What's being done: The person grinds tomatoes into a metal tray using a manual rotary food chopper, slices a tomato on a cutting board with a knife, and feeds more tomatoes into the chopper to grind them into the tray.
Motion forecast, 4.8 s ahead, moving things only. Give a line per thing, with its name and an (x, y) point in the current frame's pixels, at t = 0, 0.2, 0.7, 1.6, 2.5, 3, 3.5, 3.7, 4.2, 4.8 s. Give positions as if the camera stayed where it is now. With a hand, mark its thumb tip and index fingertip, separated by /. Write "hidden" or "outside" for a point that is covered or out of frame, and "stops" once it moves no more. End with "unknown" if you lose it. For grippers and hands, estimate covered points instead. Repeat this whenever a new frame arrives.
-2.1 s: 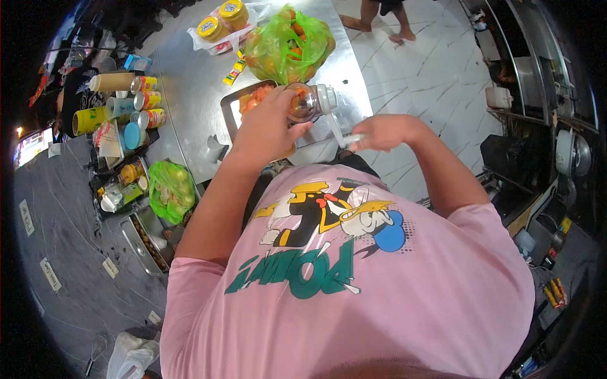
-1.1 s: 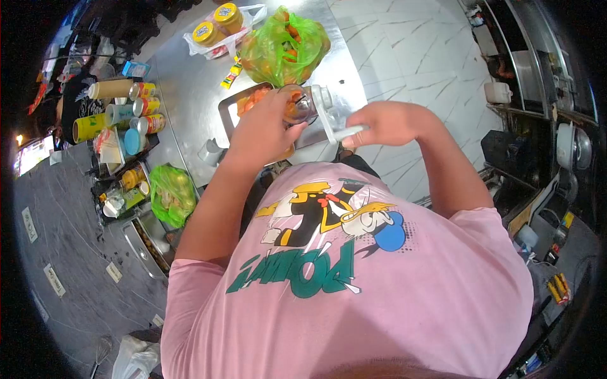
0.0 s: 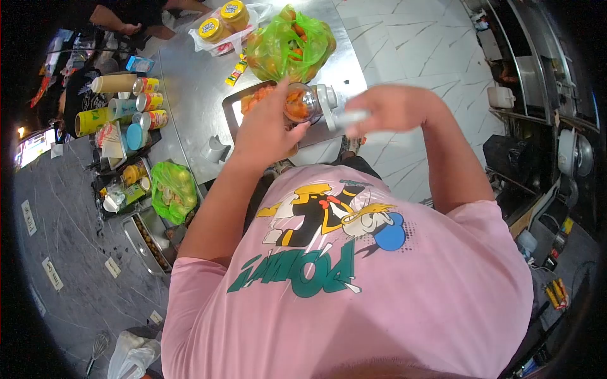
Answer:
white crank handle of rotary chopper: (332, 119) (317, 59) (339, 141) (326, 68) (320, 58) stops
left hand: (304, 124)/(286, 84) (305, 125)/(289, 81) (304, 125)/(288, 81) (304, 124)/(290, 81) (299, 104)/(298, 91) (294, 101)/(297, 93) (256, 109)/(250, 105) (250, 130)/(244, 125) (291, 96)/(295, 90) (291, 98)/(292, 95)
right hand: (352, 132)/(351, 118) (330, 58)/(332, 47) (354, 148)/(359, 139) (334, 61)/(339, 57) (331, 43)/(337, 51) stops

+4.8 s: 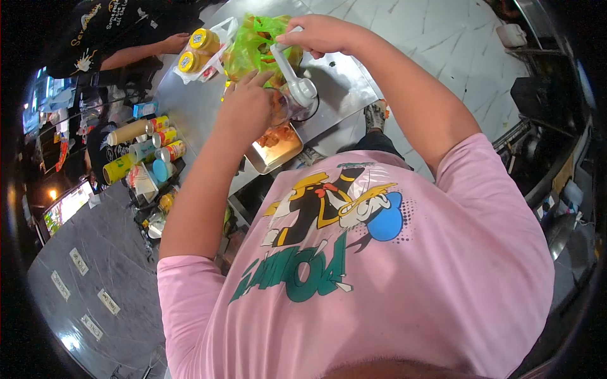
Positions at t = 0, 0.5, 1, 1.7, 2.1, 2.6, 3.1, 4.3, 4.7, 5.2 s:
white crank handle of rotary chopper: (280, 56) (278, 57) (278, 57) (275, 57) (275, 55) (275, 55) (275, 56) (266, 59) stops
left hand: (266, 103)/(268, 99) (267, 103)/(271, 96) (256, 121)/(261, 104) (261, 133)/(270, 111) (270, 138)/(276, 117) (264, 131)/(268, 119) (266, 131)/(273, 118) (252, 141)/(252, 137) (266, 180)/(267, 178) (273, 200)/(273, 198)
right hand: (277, 42)/(290, 41) (277, 42)/(292, 42) (276, 43)/(291, 42) (277, 41)/(291, 41) (278, 42)/(291, 41) (278, 42)/(291, 41) (278, 41)/(292, 41) (248, 34)/(251, 35) (263, 35)/(269, 24) (260, 41)/(250, 32)

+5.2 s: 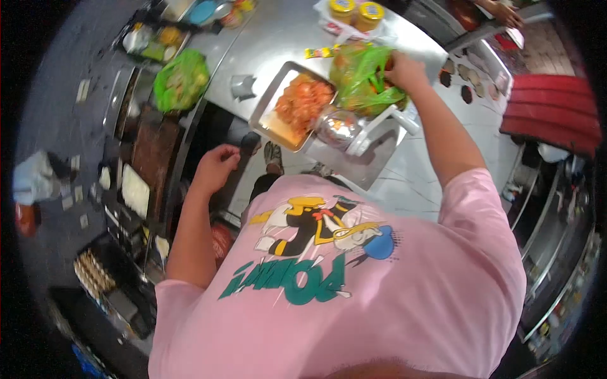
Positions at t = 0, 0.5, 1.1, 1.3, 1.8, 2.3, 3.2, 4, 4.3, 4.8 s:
whole red tomato: hidden (386, 62) (430, 83) (434, 98) (338, 76) (338, 81) (294, 99) (217, 92) (227, 98) (342, 117)
green plastic bag of tomatoes: (366, 79) (365, 77) (375, 76) (380, 73) (380, 73) (380, 73) (380, 73) (370, 73) (369, 76) (376, 75)
left hand: (237, 154)/(237, 151) (227, 154)/(227, 151) (260, 81)/(265, 74) (293, 76)/(302, 71) (336, 107)/(353, 63) (353, 112)/(362, 79) (311, 127)/(311, 84) (214, 103)/(220, 78) (222, 111)/(229, 84) (333, 145)/(352, 107)
right hand: (385, 74)/(390, 60) (382, 68)/(390, 54) (429, 72)/(433, 70) (430, 87)/(435, 82) (340, 91)/(357, 77) (357, 94)/(362, 91) (400, 74)/(404, 75) (389, 80)/(395, 78) (385, 73)/(383, 62) (419, 109)/(423, 101)

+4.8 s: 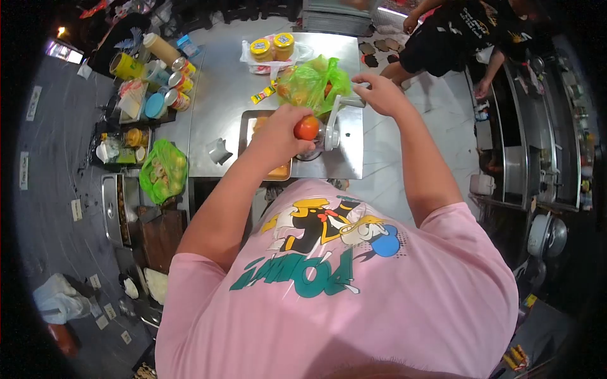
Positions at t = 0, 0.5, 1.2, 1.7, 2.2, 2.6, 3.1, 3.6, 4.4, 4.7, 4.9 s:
white crank handle of rotary chopper: (338, 103) (338, 103) (338, 103) (340, 105) (343, 113) (344, 121) (332, 169) (343, 131) (338, 114) (332, 170) (335, 142)
grey plastic food pusher: (219, 151) (219, 151) (220, 137) (312, 133) (317, 133) stops
left hand: (311, 146)/(309, 111) (263, 143)/(254, 118) (229, 145)/(214, 124) (302, 146)/(324, 111) (313, 148)/(325, 118) (314, 146)/(325, 117) (315, 145)/(325, 116) (316, 145)/(327, 117) (311, 146)/(325, 118) (312, 147)/(326, 113) (311, 146)/(322, 110)
right hand: (355, 86)/(356, 80) (386, 115)/(385, 108) (380, 116)/(383, 108) (349, 100)/(354, 89) (347, 112)/(350, 106) (345, 124)/(347, 118) (348, 188)/(342, 173) (354, 133)/(353, 131) (352, 118)/(352, 115) (343, 181)/(339, 173) (347, 160)/(341, 148)

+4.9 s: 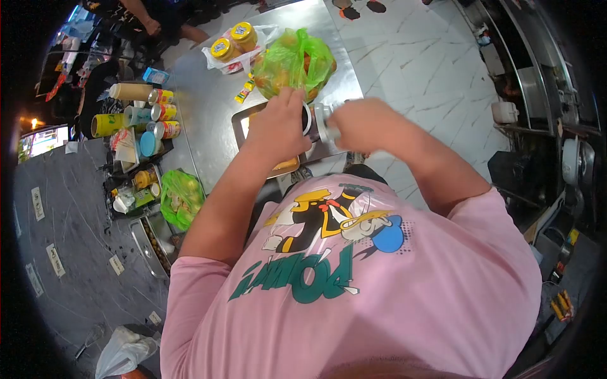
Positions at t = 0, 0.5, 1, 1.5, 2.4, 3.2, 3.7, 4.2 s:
white crank handle of rotary chopper: (323, 127) (338, 132) (321, 81) (323, 124) (315, 92) (317, 78) (330, 128) (340, 109)
right hand: (345, 140)/(337, 126) (351, 140)/(350, 135) (331, 82)/(331, 72) (340, 141)/(337, 124) (321, 96)/(326, 84) (321, 76)/(327, 69) (341, 147)/(337, 127) (346, 112)/(350, 105)

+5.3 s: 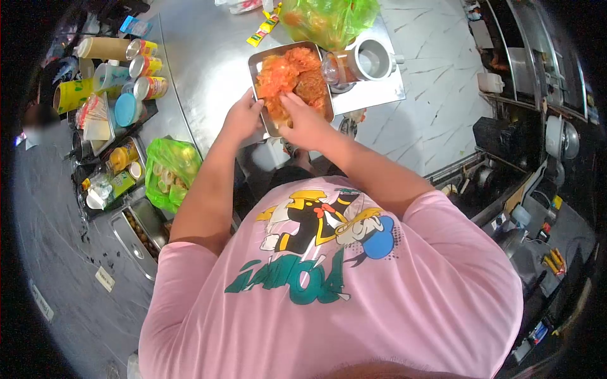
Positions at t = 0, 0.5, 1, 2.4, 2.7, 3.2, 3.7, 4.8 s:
left hand: (264, 100)/(254, 87) (262, 104)/(253, 90) (255, 111)/(252, 96) (315, 83)/(304, 73) (281, 127)/(269, 123) (296, 201)/(284, 197) (252, 207)/(245, 200) (384, 82)/(365, 39)
right hand: (284, 124)/(286, 95) (282, 84)/(298, 60) (282, 124)/(279, 106) (353, 132)/(347, 125) (330, 147)/(321, 143) (323, 136)/(308, 126) (412, 188)/(405, 181) (388, 78)/(387, 63)

